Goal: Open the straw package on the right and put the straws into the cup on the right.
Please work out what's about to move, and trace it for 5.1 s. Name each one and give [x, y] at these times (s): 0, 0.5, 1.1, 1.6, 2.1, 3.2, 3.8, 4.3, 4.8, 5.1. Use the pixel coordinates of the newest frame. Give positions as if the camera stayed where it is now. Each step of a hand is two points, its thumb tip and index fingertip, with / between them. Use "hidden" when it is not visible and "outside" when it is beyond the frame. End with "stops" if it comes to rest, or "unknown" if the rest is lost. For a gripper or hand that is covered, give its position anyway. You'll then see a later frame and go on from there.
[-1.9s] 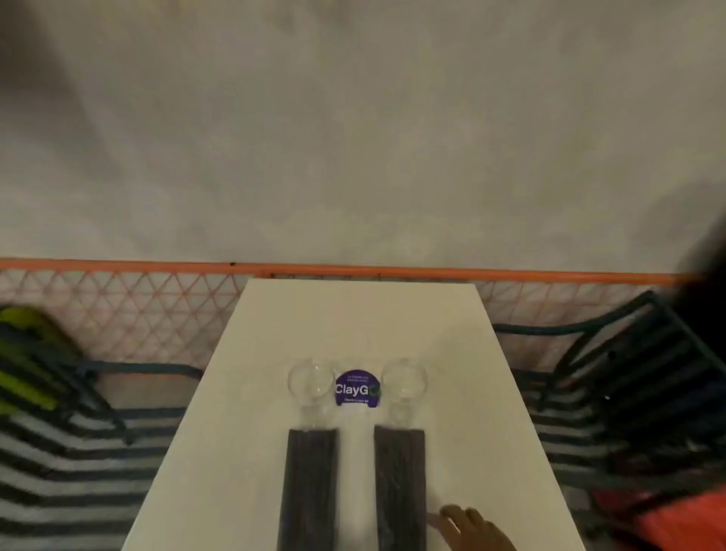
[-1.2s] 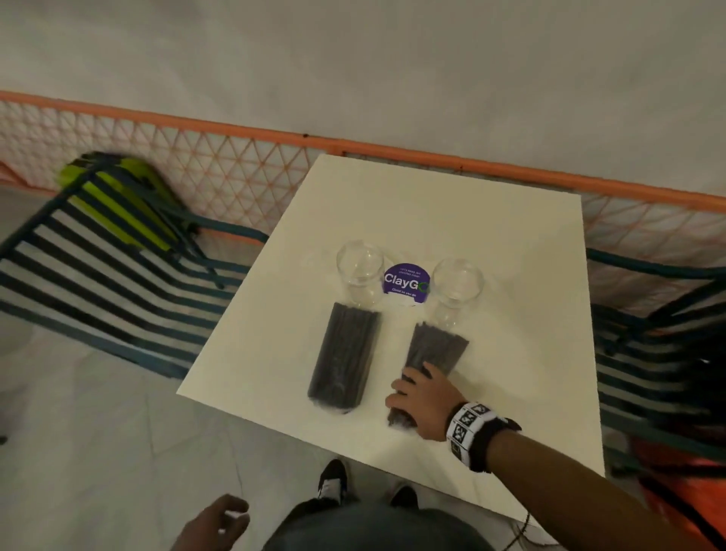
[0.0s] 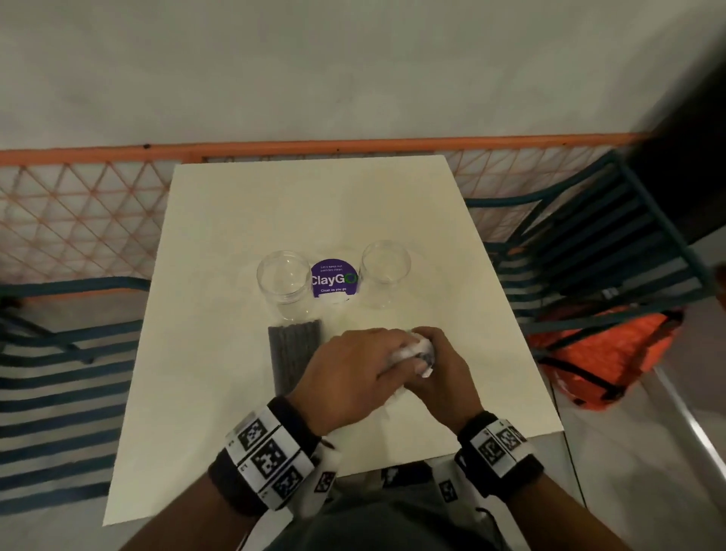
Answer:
bundle of thin black straws: [417, 357] [421, 363] [408, 330] [409, 325] [400, 337] [390, 350] [404, 336] [402, 337] [395, 312] [374, 310]
clear plastic straw bag: [415, 353] [421, 345] [417, 313] [420, 300] [380, 341] [390, 345] [406, 351] [398, 357] [392, 328] [375, 314]
left hand: [425, 358]/[426, 343] [416, 312]/[434, 297] [426, 268]/[461, 274] [433, 342]/[381, 267] [377, 367]/[376, 344] [422, 364]/[398, 331] [395, 361]/[389, 343] [413, 372]/[400, 345] [407, 360]/[386, 342] [393, 358]/[387, 346]
right hand: [394, 374]/[410, 338] [429, 349]/[436, 321] [412, 360]/[411, 298] [407, 336]/[404, 314] [393, 359]/[399, 323] [399, 365]/[396, 334] [404, 367]/[406, 325] [390, 363]/[399, 338] [378, 332]/[378, 324] [397, 344]/[405, 293]

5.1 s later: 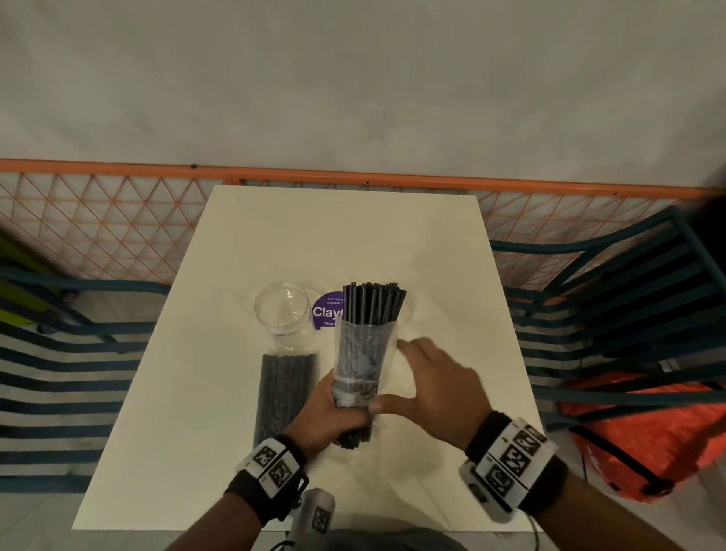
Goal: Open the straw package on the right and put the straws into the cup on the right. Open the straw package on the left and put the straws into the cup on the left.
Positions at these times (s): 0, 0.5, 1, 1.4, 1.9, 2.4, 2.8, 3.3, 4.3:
bundle of thin black straws: [363, 358] [366, 363] [395, 231] [412, 245] [392, 285] [387, 299] stops
bundle of thick black straws: [285, 400] [285, 400] [285, 400] [285, 400] [285, 400] [285, 400] [285, 400] [285, 400] [241, 428]
clear plastic straw bag: [361, 364] [332, 417] [403, 200] [425, 206] [408, 236] [530, 196] [535, 306] [434, 368] [434, 368]
clear plastic straw bag: [285, 400] [285, 400] [285, 400] [285, 400] [285, 400] [285, 400] [285, 400] [285, 400] [241, 435]
left hand: [370, 416]/[366, 401] [370, 363]/[378, 363] [310, 247]/[355, 253] [375, 242]/[378, 249] [286, 392]/[287, 387] [259, 432]/[263, 423] [267, 443]/[268, 437] [283, 429]/[252, 409] [261, 419]/[267, 405]
right hand: [366, 406]/[392, 347] [357, 355]/[333, 341] [369, 259]/[383, 248] [384, 258]/[395, 244] [367, 290]/[384, 275] [471, 208]/[487, 198] [457, 362]/[465, 373] [410, 394]/[442, 385] [297, 444]/[313, 442]

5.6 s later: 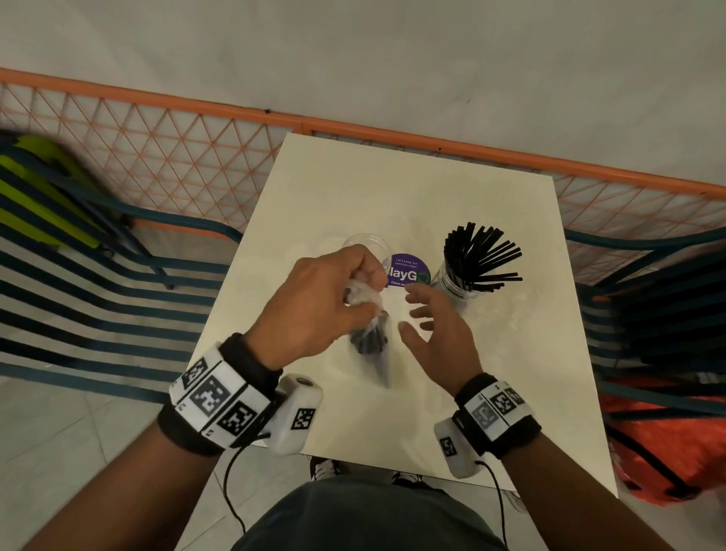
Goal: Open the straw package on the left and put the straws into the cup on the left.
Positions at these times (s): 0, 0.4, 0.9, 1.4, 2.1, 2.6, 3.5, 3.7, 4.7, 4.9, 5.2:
bundle of thick black straws: [370, 337] [372, 332] [374, 333] [369, 333] [368, 334] [381, 327] [383, 326] [387, 322] [349, 278] [363, 278] [342, 242]
clear plastic straw bag: [368, 324] [371, 319] [382, 318] [378, 317] [370, 322] [375, 333] [369, 348] [374, 345] [346, 291] [349, 316] [324, 261]
left hand: [373, 307]/[381, 284] [367, 294]/[395, 277] [410, 296]/[411, 240] [369, 373]/[353, 314] [370, 352]/[359, 317] [371, 354]/[358, 310] [381, 376]/[372, 338] [383, 372]/[376, 338] [364, 320]/[369, 293] [367, 300]/[379, 292] [313, 174]/[361, 232]
right hand: [398, 328]/[408, 290] [367, 362]/[391, 285] [364, 341]/[385, 309] [355, 361]/[375, 306] [362, 358]/[374, 317] [369, 355]/[377, 326] [356, 359]/[371, 339] [357, 359]/[368, 341] [387, 272]/[336, 249] [351, 278]/[321, 272] [327, 248]/[325, 211]

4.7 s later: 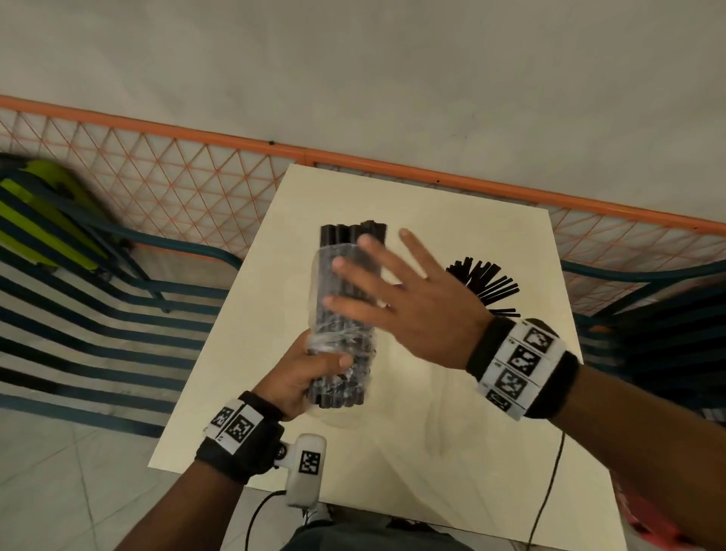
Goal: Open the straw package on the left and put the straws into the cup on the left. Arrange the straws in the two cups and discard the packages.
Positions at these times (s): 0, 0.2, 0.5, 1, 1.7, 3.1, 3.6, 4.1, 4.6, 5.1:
bundle of thick black straws: [346, 315] [360, 316] [340, 278] [375, 239] [365, 286] [365, 286] [365, 286] [370, 280] [371, 273] [377, 281]
clear plastic straw bag: [343, 329] [346, 357] [322, 298] [378, 210] [446, 180] [485, 412] stops
left hand: [361, 362]/[366, 332] [363, 345]/[376, 333] [312, 217]/[359, 272] [333, 198]/[364, 237] [310, 195]/[332, 202] [351, 394]/[345, 392] [375, 320]/[325, 269] [379, 301]/[367, 250] [383, 293]/[376, 255] [384, 306]/[373, 267]
right hand: [384, 312]/[334, 289] [348, 317]/[318, 310] [325, 286]/[324, 249] [340, 245]/[370, 225] [403, 208]/[417, 196] [502, 419]/[531, 397] [451, 377]/[455, 348] [358, 300]/[397, 260] [354, 277]/[383, 252] [357, 286]/[396, 245]

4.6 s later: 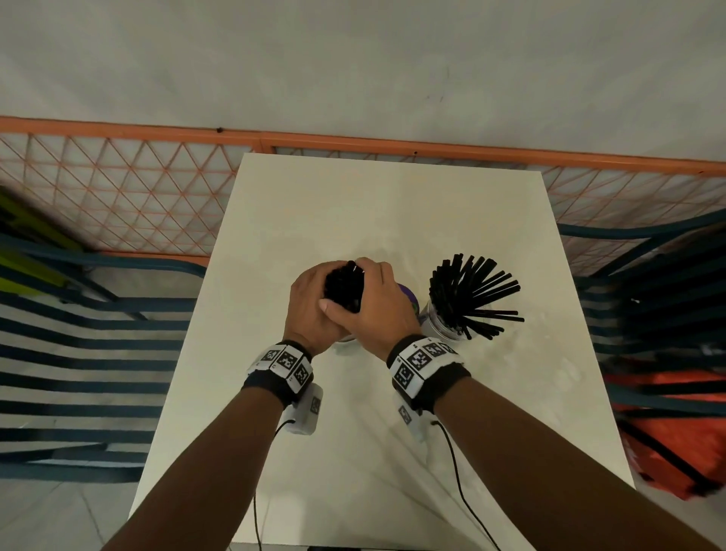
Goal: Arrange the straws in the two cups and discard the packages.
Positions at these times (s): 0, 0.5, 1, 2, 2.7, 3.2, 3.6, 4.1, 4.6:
bundle of thin black straws: [465, 296] [465, 296] [465, 296] [465, 296] [465, 296] [477, 292] [484, 292] [472, 301] [485, 295]
bundle of thick black straws: [345, 289] [353, 298] [340, 304] [355, 301] stops
left hand: [361, 311]/[348, 266] [364, 326]/[348, 278] [360, 316]/[352, 273] [366, 345]/[333, 253] [492, 344]/[446, 269] [490, 312]/[480, 276] [487, 319]/[486, 283] [490, 320]/[476, 283] [502, 328]/[477, 281]
right hand: [323, 301]/[356, 262] [327, 314]/[370, 253] [309, 310]/[336, 262] [490, 287]/[501, 257] [473, 345]/[515, 259] [448, 305]/[484, 263] [469, 284]/[488, 274] [461, 293]/[470, 273] [477, 295]/[492, 259]

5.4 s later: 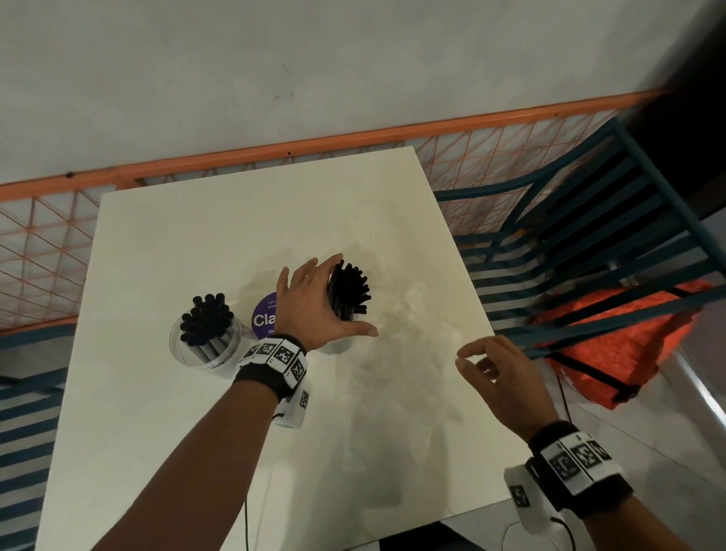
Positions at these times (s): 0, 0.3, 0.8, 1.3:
clear plastic straw bag: hidden hidden [426, 360] [363, 405]
clear plastic straw bag: [391, 403] [391, 403] [391, 403] [361, 406]
left hand: [378, 331]/[340, 257] [358, 322]/[305, 253] [379, 492]/[350, 424] [367, 387]/[391, 379]
right hand: [459, 363]/[459, 358] [426, 399]/[426, 350] [398, 404]/[363, 369] [360, 407]/[365, 356]

